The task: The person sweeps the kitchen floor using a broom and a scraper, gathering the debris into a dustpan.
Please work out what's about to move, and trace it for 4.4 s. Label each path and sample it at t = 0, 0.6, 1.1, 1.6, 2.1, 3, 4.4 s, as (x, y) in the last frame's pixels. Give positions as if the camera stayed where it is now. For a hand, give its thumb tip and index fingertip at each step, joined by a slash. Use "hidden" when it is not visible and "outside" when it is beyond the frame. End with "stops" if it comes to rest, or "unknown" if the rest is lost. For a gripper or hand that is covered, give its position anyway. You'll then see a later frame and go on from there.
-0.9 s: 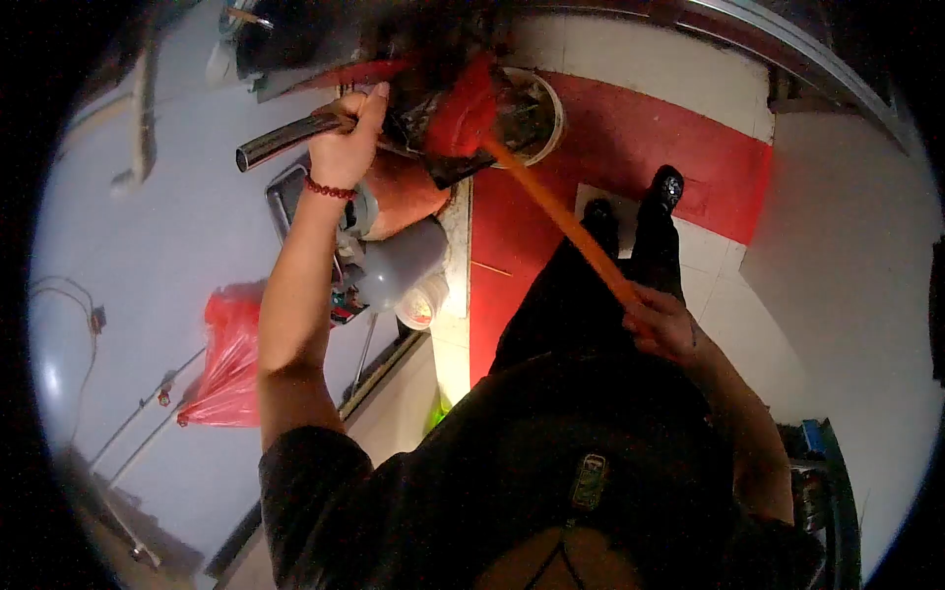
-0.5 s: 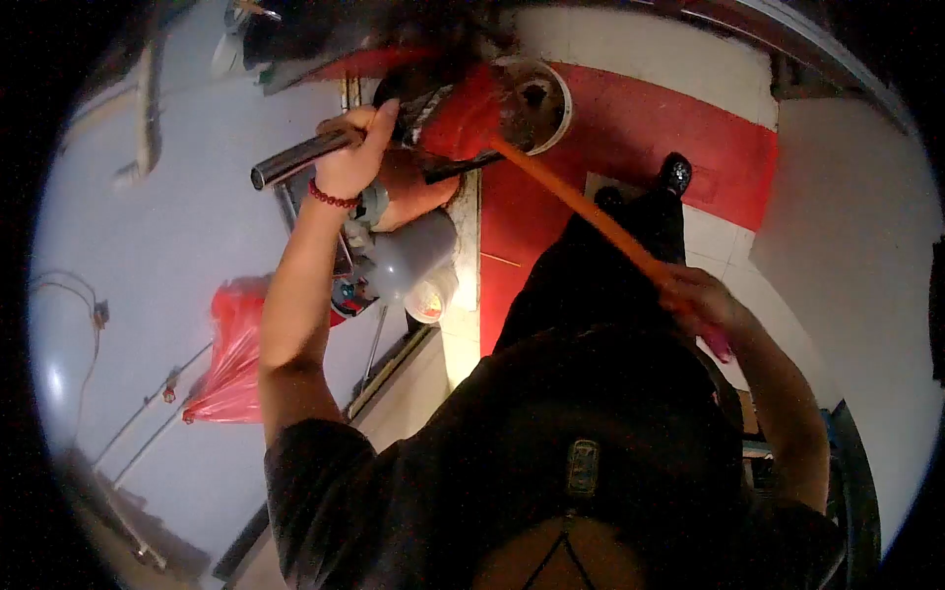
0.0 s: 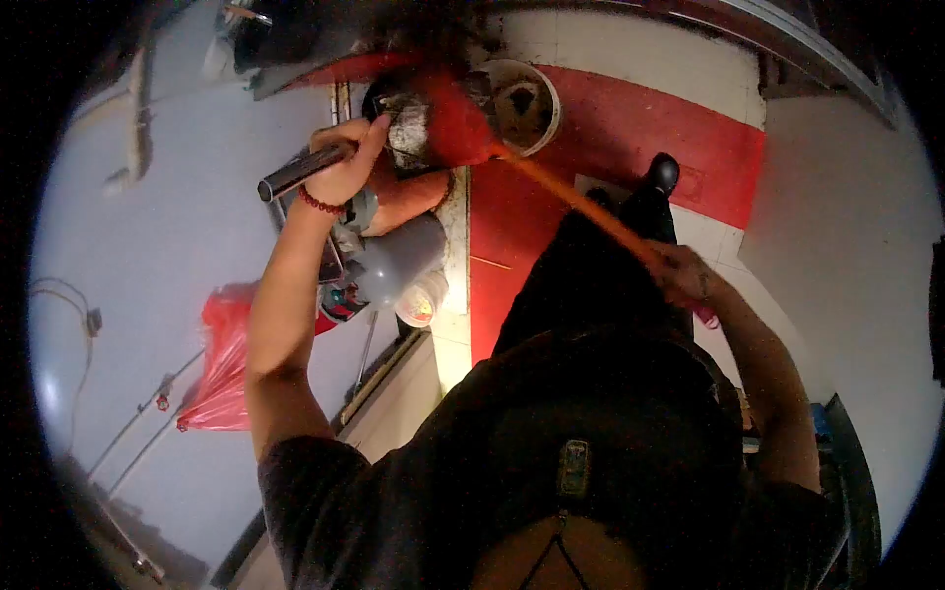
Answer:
red broom with orange handle: (543, 177) (577, 148) (657, 140) (769, 169) (774, 165) (765, 179) (509, 27)
dark dustpan with long metal handle: (411, 133) (423, 130) (436, 140) (477, 98) (554, 87) (642, 112) (505, 29)
left hand: (382, 122)/(371, 143) (348, 104)/(335, 135) (314, 86)/(310, 115) (245, 65)/(266, 102) outside/(374, 14) (587, 64)/(588, 92) (395, 4)/(387, 10)
right hand: (656, 264)/(646, 249) (662, 252)/(654, 236) (745, 290)/(745, 256) (796, 267)/(794, 247) (792, 259)/(793, 249) (768, 288)/(764, 293) (771, 109)/(759, 108)

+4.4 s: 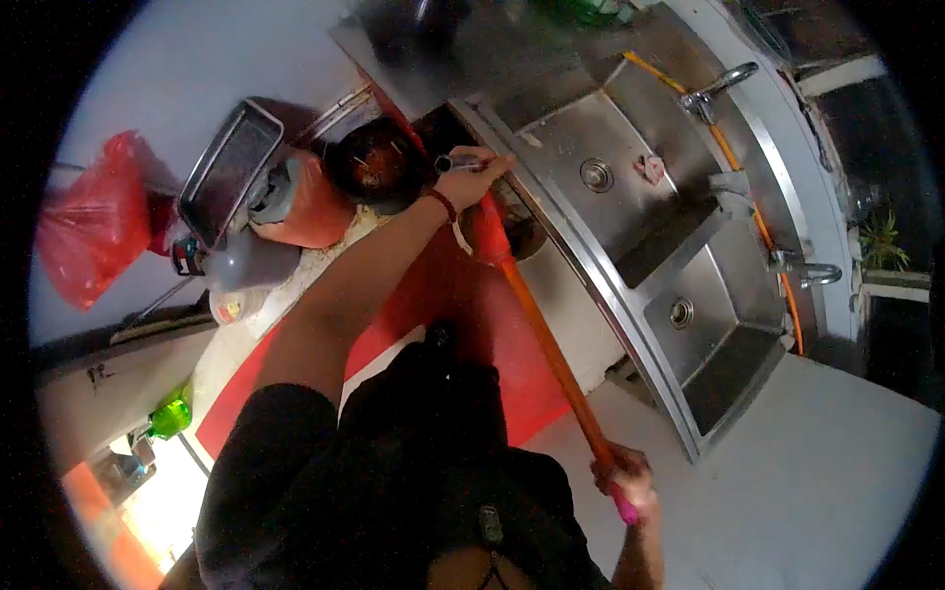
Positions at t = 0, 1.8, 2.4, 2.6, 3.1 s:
red broom with orange handle: (532, 313) (529, 250) (511, 265) (511, 265) hidden
dark dustpan with long metal handle: (505, 206) (474, 216) (474, 216) (474, 216) hidden
left hand: (494, 160)/(484, 151) (350, 455)/(341, 441) (321, 495)/(322, 491) (289, 478)/(289, 473) (250, 486)/(250, 483)
right hand: (607, 469)/(602, 454) (602, 319)/(594, 322) (455, 364)/(441, 371) (408, 345)/(398, 355) (253, 289)/(256, 295)

